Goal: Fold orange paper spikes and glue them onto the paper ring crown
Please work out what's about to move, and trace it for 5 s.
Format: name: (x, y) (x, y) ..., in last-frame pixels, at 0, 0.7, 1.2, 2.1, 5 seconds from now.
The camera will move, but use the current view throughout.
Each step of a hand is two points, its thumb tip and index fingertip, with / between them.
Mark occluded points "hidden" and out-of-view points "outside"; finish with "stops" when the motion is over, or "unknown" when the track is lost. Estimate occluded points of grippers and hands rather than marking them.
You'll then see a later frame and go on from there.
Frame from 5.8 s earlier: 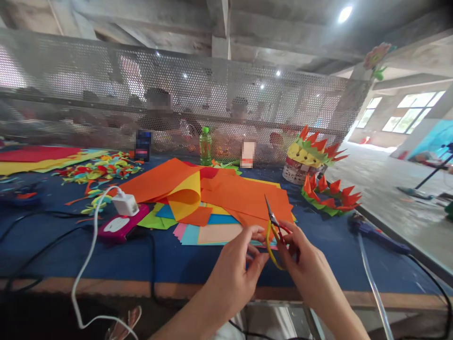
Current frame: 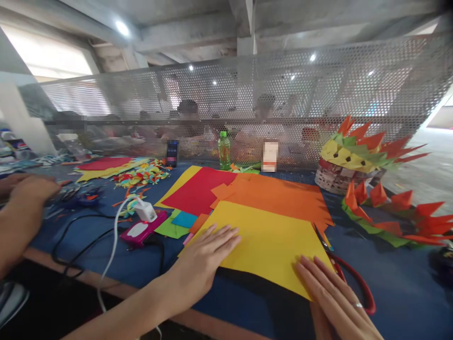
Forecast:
red paper sheet: (198, 190) (198, 190) (198, 190) (198, 190) (258, 207)
yellow paper sheet: (260, 242) (276, 232) (267, 229) (266, 232) (256, 259)
yellow paper sheet: (177, 186) (177, 186) (177, 186) (177, 186) (275, 170)
left hand: (207, 258)/(241, 239) (210, 251)/(238, 234) (214, 235)/(229, 228) (208, 244)/(224, 234) (251, 180)/(249, 176)
right hand: (314, 300)/(300, 270) (330, 297)/(316, 271) (310, 284)/(297, 259) (352, 282)/(343, 255) (298, 284)/(292, 270)

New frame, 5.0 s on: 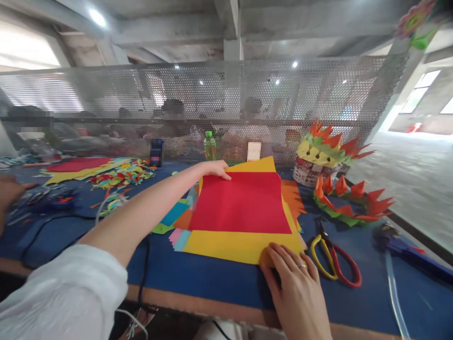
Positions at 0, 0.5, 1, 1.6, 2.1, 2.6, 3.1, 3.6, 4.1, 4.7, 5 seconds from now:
red paper sheet: (241, 201) (260, 206) (259, 211) (248, 191) (228, 272) (215, 274) (210, 273) (207, 269) (205, 262) (223, 238) (241, 208)
yellow paper sheet: (255, 166) (243, 206) stops
left hand: (234, 177)/(233, 174) (247, 196)/(249, 185) (237, 222)/(238, 212) (206, 204)/(214, 199) unknown
right hand: (270, 261)/(267, 251) (270, 261)/(266, 249) (270, 260)/(266, 249) (276, 262)/(274, 246) (315, 239)/(292, 238) (288, 246)/(290, 240) (300, 248)/(296, 247) (296, 248)/(293, 250) (302, 248)/(298, 249) (307, 251)/(304, 237) (314, 262)/(311, 243)

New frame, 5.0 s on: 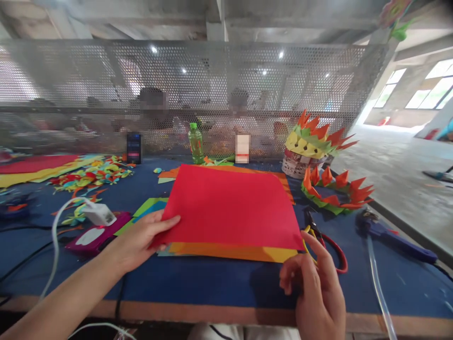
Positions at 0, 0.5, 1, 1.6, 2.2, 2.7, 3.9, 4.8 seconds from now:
red paper sheet: (230, 208) hidden hidden (258, 178) stops
yellow paper sheet: (233, 203) (233, 203) (233, 203) (244, 207) (245, 199) (237, 228) (217, 204) (246, 232)
right hand: (306, 256)/(302, 236) (296, 264)/(287, 248) (290, 265)/(282, 250) (289, 265)/(279, 253) (287, 266)/(278, 256) (290, 267)/(283, 255) (275, 265)/(278, 246) (283, 267)/(283, 252)

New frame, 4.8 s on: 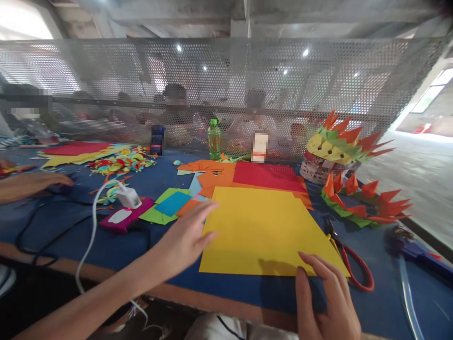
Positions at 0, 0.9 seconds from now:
left hand: (215, 233)/(218, 206) (204, 292)/(219, 249)
right hand: (301, 272)/(303, 257) (279, 285)/(284, 253)

